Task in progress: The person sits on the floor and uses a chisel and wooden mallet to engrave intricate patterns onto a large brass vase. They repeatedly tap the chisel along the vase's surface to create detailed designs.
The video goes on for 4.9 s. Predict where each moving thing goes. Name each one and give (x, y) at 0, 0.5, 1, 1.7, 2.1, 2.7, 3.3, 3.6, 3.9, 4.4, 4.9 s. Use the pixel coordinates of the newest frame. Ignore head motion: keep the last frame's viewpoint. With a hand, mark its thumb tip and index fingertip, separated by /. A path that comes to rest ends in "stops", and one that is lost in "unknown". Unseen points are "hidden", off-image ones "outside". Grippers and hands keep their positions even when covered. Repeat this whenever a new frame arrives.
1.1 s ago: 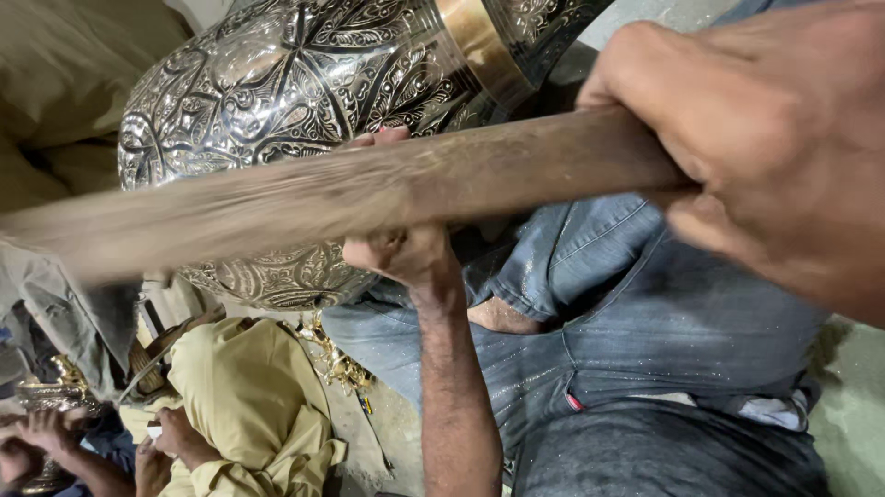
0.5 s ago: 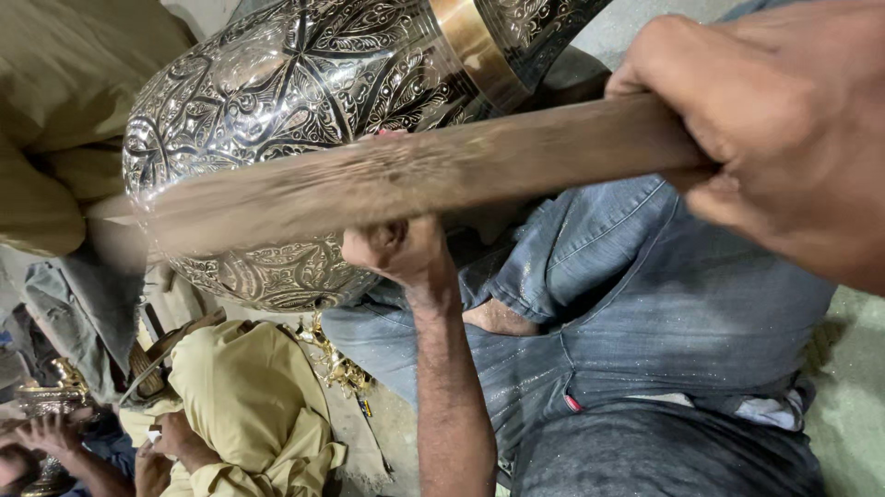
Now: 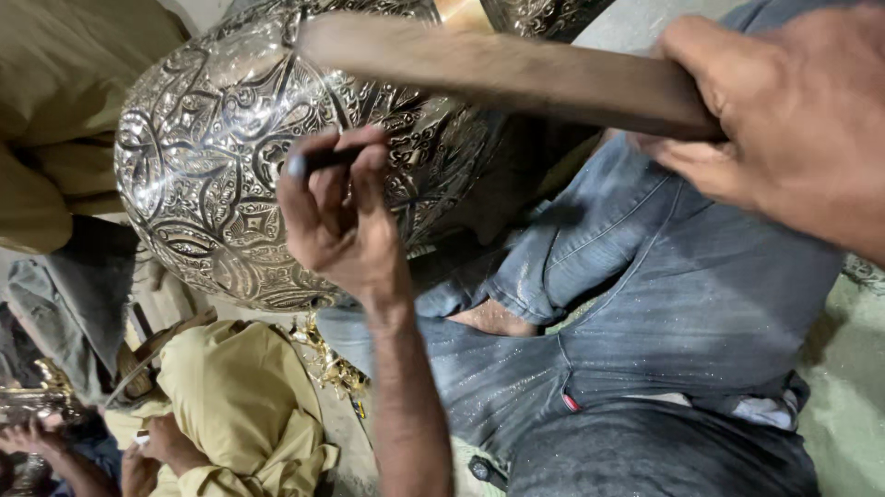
wooden mallet stick: (526, 76) (588, 69) (390, 194) (365, 144) (364, 114) (460, 85) (609, 72) (644, 91) (614, 247) (596, 297) (596, 297)
small metal chisel: (329, 157) (386, 135) hidden hidden hidden hidden (187, 327) (262, 452) (315, 417) (315, 418) (342, 414)
large engraved brass vase: (311, 138) (311, 138) (311, 138) (311, 138) (311, 138) (311, 138) (311, 138) (311, 138) (311, 138) (311, 138) (287, 161)
left hand: (365, 151)/(336, 135) (402, 130)/(385, 108) (405, 178)/(396, 178) (369, 180)/(362, 184) (362, 165)/(357, 160) (376, 158)/(364, 146) (212, 303)/(184, 304) (275, 428)/(260, 439) (315, 399)/(322, 398) (325, 397)/(320, 397) (356, 401)/(338, 401)
right hand: (653, 137)/(665, 85) (684, 142)/(674, 87) (648, 168)/(619, 117) (631, 119)/(603, 86) (630, 141)/(594, 78) (665, 127)/(648, 69) (737, 133)/(746, 78) (743, 186)/(761, 126) (679, 362)/(653, 288) (630, 431)/(599, 389) outside

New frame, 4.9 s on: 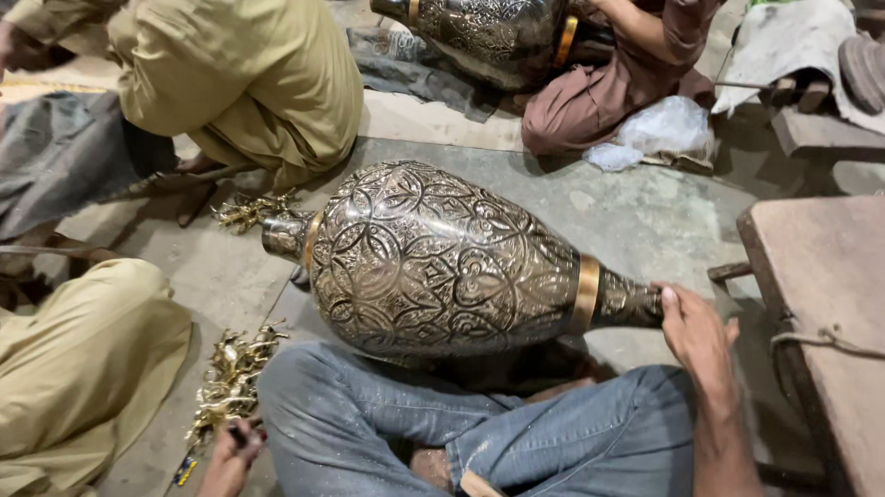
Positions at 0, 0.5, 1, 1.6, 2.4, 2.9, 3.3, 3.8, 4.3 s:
small metal chisel: (241, 435) (230, 283) hidden hidden hidden hidden hidden hidden hidden
large engraved brass vase: (449, 262) (444, 280) (433, 297) (430, 293) (413, 303) (422, 299) (437, 294) (453, 287) (443, 296)
left hand: (264, 433)/(250, 420) (212, 260)/(232, 258) (237, 197)/(254, 197) (261, 174)/(283, 173) (257, 180)/(276, 182) (250, 187)/(270, 188) (251, 190)/(273, 191) (250, 198)/(282, 196) (270, 197)/(307, 195)
right hand: (666, 290)/(658, 284) (701, 285)/(668, 284) (673, 286)/(677, 263) (681, 300)/(691, 281) (681, 299)/(691, 281) (691, 282)/(696, 271) (695, 286)/(690, 267) (720, 289)/(731, 272) (712, 265)/(706, 257)

